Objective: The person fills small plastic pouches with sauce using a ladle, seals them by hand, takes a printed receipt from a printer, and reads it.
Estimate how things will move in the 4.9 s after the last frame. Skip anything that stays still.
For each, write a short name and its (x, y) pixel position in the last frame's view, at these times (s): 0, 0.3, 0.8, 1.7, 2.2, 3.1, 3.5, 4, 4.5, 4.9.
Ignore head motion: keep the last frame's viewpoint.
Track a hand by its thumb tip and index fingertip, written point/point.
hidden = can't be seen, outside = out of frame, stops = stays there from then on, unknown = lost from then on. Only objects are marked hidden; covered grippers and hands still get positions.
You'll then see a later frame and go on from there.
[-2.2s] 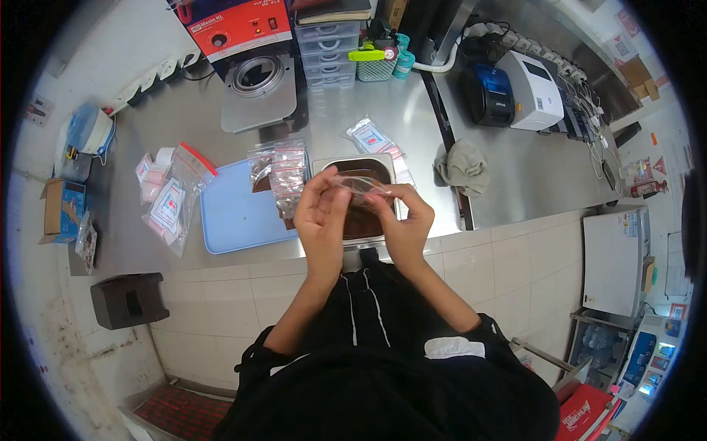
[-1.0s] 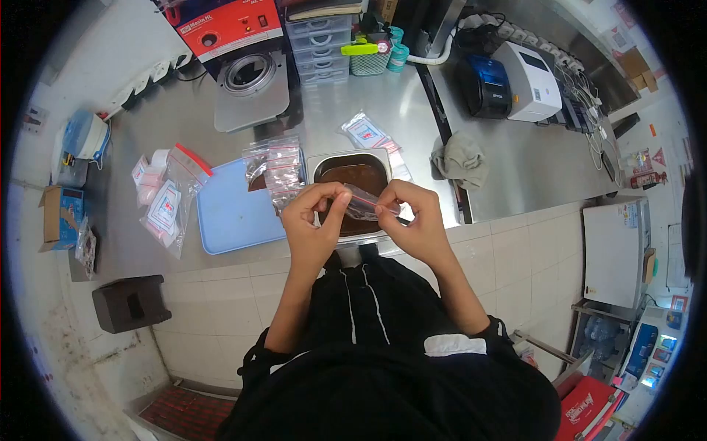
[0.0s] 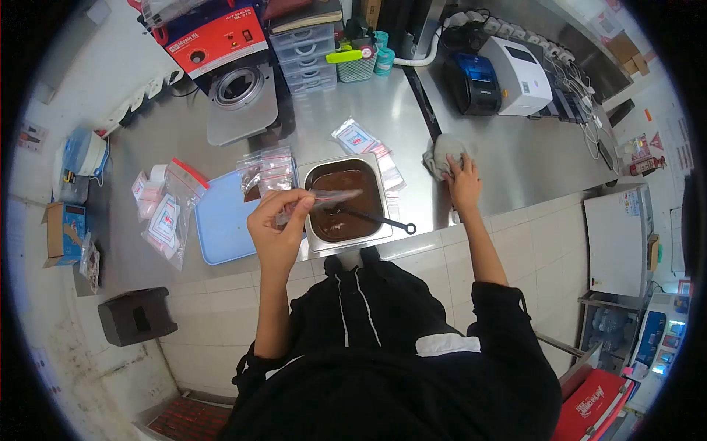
grey cloth: (447, 157) (447, 155) (342, 225) (469, 168) (461, 172) stops
small clear zip pouch: (330, 200) (333, 210) (286, 217) (227, 226) (250, 187) stops
small clear zip pouch: hidden hidden hidden hidden (392, 181) (416, 184) (358, 253) (344, 229) (346, 216) (346, 216)
left hand: (311, 200)/(307, 197) (310, 203)/(307, 202) (346, 203)/(340, 185) (204, 211)/(205, 212) (231, 177)/(231, 180) (329, 195)/(318, 171) (359, 248)/(349, 232) (334, 230)/(310, 216) (337, 233)/(344, 241) (340, 235)/(342, 236)
right hand: (453, 175)/(453, 160) (460, 166)/(462, 164) (377, 252)/(368, 191) (472, 171)/(485, 158) (424, 193)/(423, 174) (426, 195)/(431, 197) (374, 252)/(360, 230) (354, 240)/(355, 237) (345, 242)/(348, 245) (348, 248)/(347, 233)

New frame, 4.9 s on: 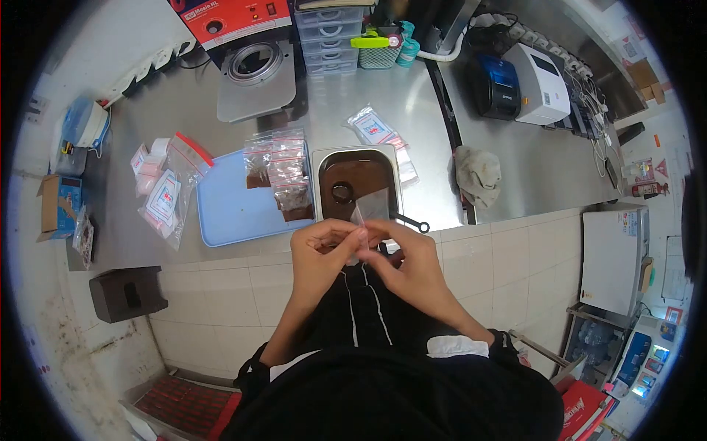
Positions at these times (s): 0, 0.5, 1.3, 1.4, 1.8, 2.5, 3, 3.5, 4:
black ladle: (378, 209) (378, 209) (378, 209) (378, 209) (378, 209) (378, 209) (378, 209) (373, 208) (369, 225)
small clear zip pouch: (370, 213) (366, 217) (379, 221) (381, 226) (362, 229) (369, 228) (366, 260) (323, 262) (282, 241)
left hand: (359, 231)/(361, 232) (360, 228)/(358, 229) (372, 237)/(369, 241) (374, 241)/(370, 246) (370, 257)/(355, 267) (346, 243)/(339, 243) (375, 277)/(374, 234) (333, 277)/(311, 227) (300, 254)/(268, 220)
right hand: (368, 246)/(368, 230) (369, 236)/(367, 221) (373, 241)/(377, 241) (375, 246)/(380, 247) (372, 265)/(382, 264) (389, 233)/(400, 221) (369, 253)/(384, 233) (390, 219)/(392, 210) (392, 224)/(386, 220)

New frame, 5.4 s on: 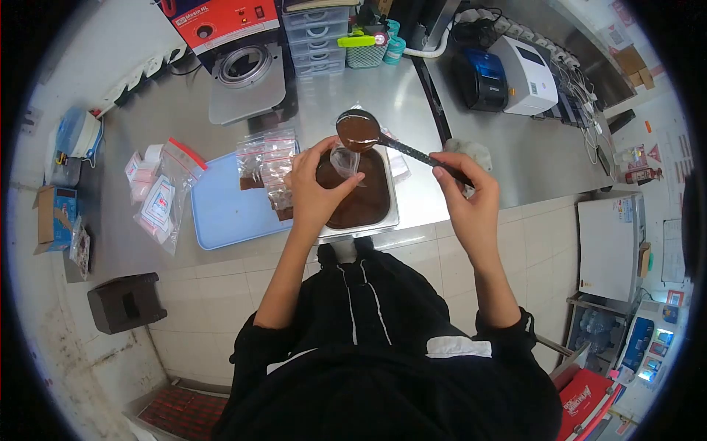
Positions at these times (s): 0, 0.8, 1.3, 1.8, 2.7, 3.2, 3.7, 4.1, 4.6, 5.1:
black ladle: (401, 148) (391, 149) (404, 127) (391, 140) (348, 183) stops
small clear zip pouch: (346, 163) (350, 149) (344, 151) (349, 172) (344, 214) (237, 209) (254, 176) stops
small clear zip pouch: hidden hidden hidden hidden hidden (391, 160) (400, 169) (399, 166) (338, 174) (352, 192)
left hand: (360, 178)/(335, 142) (369, 164)/(337, 123) (362, 168)/(330, 128) (371, 191)/(340, 149) (330, 206)/(331, 200) (205, 207)/(209, 206) (238, 162)/(237, 162) (232, 172)/(219, 175) (333, 186)/(341, 180) (335, 201)/(320, 197)
right hand: (436, 172)/(435, 161) (448, 174)/(438, 163) (427, 166)/(429, 154) (353, 185)/(359, 169) (342, 212)/(348, 203) (422, 176)/(423, 177) (399, 168)/(398, 160) (406, 159)/(407, 157) (361, 200)/(373, 183) (354, 213)/(358, 210)

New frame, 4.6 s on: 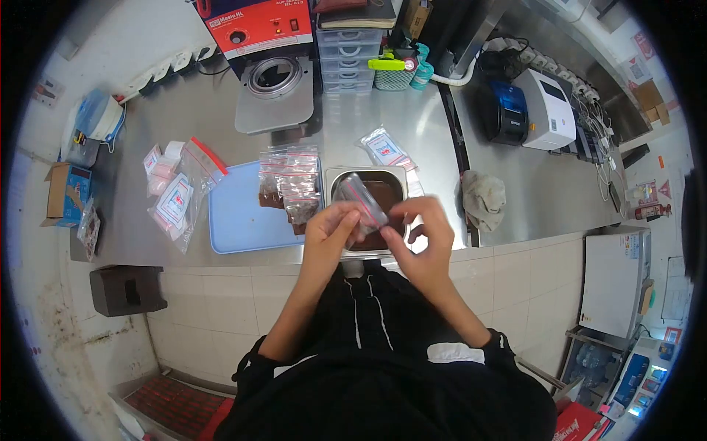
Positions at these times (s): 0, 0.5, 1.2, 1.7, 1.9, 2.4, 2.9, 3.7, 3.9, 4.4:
black ladle: (387, 225) (387, 225) (387, 225) (387, 225) (387, 225) (379, 229) (378, 246) (418, 218) (427, 201) (422, 181)
small clear zip pouch: (361, 203) (372, 222) (374, 232) (369, 252) (359, 251) (292, 242) (291, 235) (343, 197) (361, 192) (372, 186)
left hand: (355, 214)/(362, 208) (356, 230)/(342, 224) (365, 240)/(363, 252) (385, 273)/(383, 235) (373, 262)/(363, 223) (323, 244)/(281, 211) (318, 245)/(283, 218) (365, 210)/(340, 178) (378, 205)/(356, 172) (393, 199)/(366, 158)
right hand: (381, 232)/(394, 217) (373, 243)/(376, 240) (368, 240)/(368, 252) (380, 252)/(392, 233) (373, 248)/(382, 229) (401, 237)/(402, 230) (404, 250)/(401, 245) (438, 240)/(438, 232) (452, 229)/(452, 216) (459, 216)/(462, 206)

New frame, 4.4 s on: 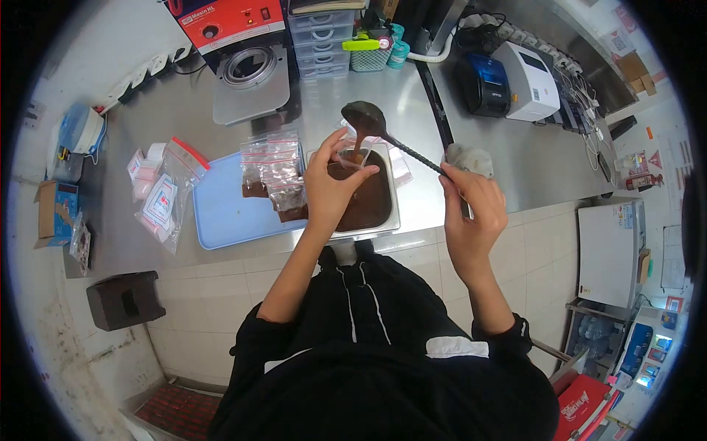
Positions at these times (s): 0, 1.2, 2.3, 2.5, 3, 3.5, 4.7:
black ladle: (400, 146) hidden (361, 204) stops
small clear zip pouch: (351, 159) (360, 171) (249, 199) (262, 190) (256, 188) stops
small clear zip pouch: hidden hidden (399, 165) (400, 167) (425, 162) (345, 197) (341, 209)
left hand: (375, 172)/(344, 134) (372, 187)/(343, 145) (229, 187)/(230, 185) (243, 175)/(243, 177) (292, 177)/(296, 166) (335, 208)/(343, 216) (349, 218)/(337, 237)
right hand: (443, 180)/(445, 169) (361, 178)/(373, 166) (406, 162)/(404, 155) (394, 168)/(392, 161) (412, 150)/(414, 146) (360, 208)/(357, 206) (357, 224)/(363, 230)

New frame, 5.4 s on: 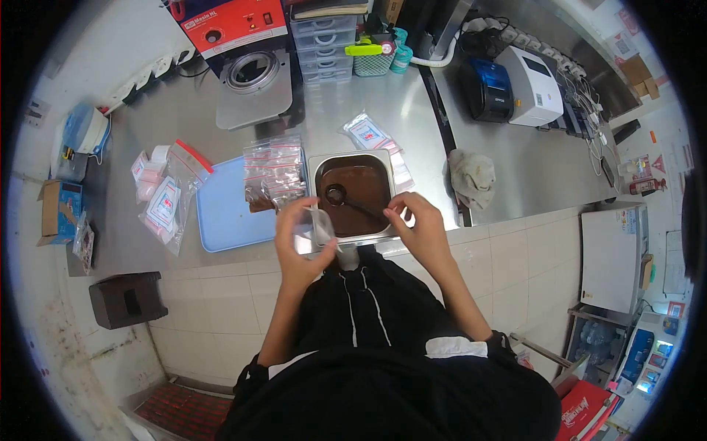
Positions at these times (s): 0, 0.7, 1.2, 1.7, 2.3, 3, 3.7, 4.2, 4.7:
black ladle: (367, 212) (361, 224) (378, 212) (399, 196) (399, 159) (403, 178) (347, 209) stops
small clear zip pouch: (316, 227) (274, 217) (282, 206) (323, 184) (352, 168) (341, 172) (353, 207) (339, 237) (265, 216)
left hand: (338, 243)/(320, 206) (295, 228)/(264, 201) (305, 218)/(271, 189) (342, 196)/(319, 166) (372, 180)/(346, 142) (358, 179)/(327, 145) (331, 194)/(332, 183) (322, 226)/(323, 223) (252, 203)/(254, 204)
right hand: (386, 215)/(396, 202) (390, 223)/(382, 218) (400, 227)/(399, 221) (423, 217)/(421, 211) (444, 192)/(443, 180) (424, 202)/(425, 192) (370, 208)/(377, 212) (343, 236)/(346, 229) (400, 174)/(399, 166)

